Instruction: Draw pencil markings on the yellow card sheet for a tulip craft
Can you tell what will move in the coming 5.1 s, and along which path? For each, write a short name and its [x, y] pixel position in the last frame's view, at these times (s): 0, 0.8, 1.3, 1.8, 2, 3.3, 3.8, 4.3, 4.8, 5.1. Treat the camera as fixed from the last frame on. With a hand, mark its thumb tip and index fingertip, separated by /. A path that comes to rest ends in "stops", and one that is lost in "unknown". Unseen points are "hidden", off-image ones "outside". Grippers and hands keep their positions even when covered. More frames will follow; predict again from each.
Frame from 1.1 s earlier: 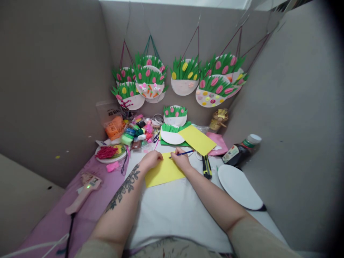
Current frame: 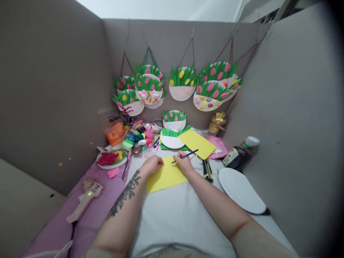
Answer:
left hand: [160, 165]/[163, 165] [159, 165]/[162, 166] [159, 166]/[161, 167] [158, 167]/[161, 167] [157, 166]/[160, 166] [157, 165]/[160, 165] [158, 164]/[160, 164] [158, 164]/[159, 164] [158, 161]/[160, 157] [157, 161]/[159, 157]
right hand: [175, 156]/[180, 159] [179, 151]/[177, 157] [183, 149]/[177, 157] [183, 149]/[177, 157] [183, 149]/[177, 157] [182, 150]/[176, 157] [182, 150]/[175, 158] [183, 150]/[175, 158] [190, 149]/[179, 157] [188, 149]/[177, 158]

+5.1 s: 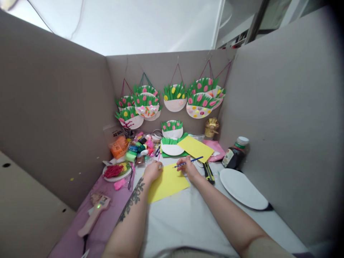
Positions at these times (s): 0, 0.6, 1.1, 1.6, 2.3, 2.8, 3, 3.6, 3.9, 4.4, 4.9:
blue striped pencil: [189, 161] [183, 166] [183, 165] [182, 165] [183, 165] [183, 164] stops
left hand: [161, 169]/[162, 165] [163, 170]/[167, 171] stops
right hand: [188, 154]/[179, 164] [172, 166]/[177, 168] [173, 166]/[178, 169] [172, 167]/[177, 170] [173, 169]/[178, 170] [175, 170]/[178, 171] stops

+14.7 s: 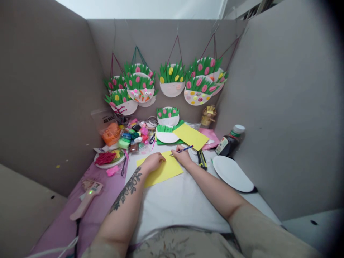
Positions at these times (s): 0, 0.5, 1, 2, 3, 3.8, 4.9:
blue striped pencil: [183, 150] [183, 150] [184, 149] [183, 155] [198, 155] [173, 148] [166, 156]
yellow card sheet: [161, 168] [161, 168] [161, 168] [158, 166] [172, 167] stops
left hand: [161, 161]/[166, 161] [161, 161]/[166, 161] [161, 161]/[166, 161] [141, 164]/[141, 161] [151, 161]/[154, 160] [151, 161]/[152, 161] [150, 162]/[152, 162]
right hand: [173, 151]/[178, 153] [175, 151]/[179, 153] [176, 152]/[179, 153] [177, 153]/[177, 151] [166, 145]/[172, 147] [170, 142]/[161, 148] [155, 157]/[161, 159]

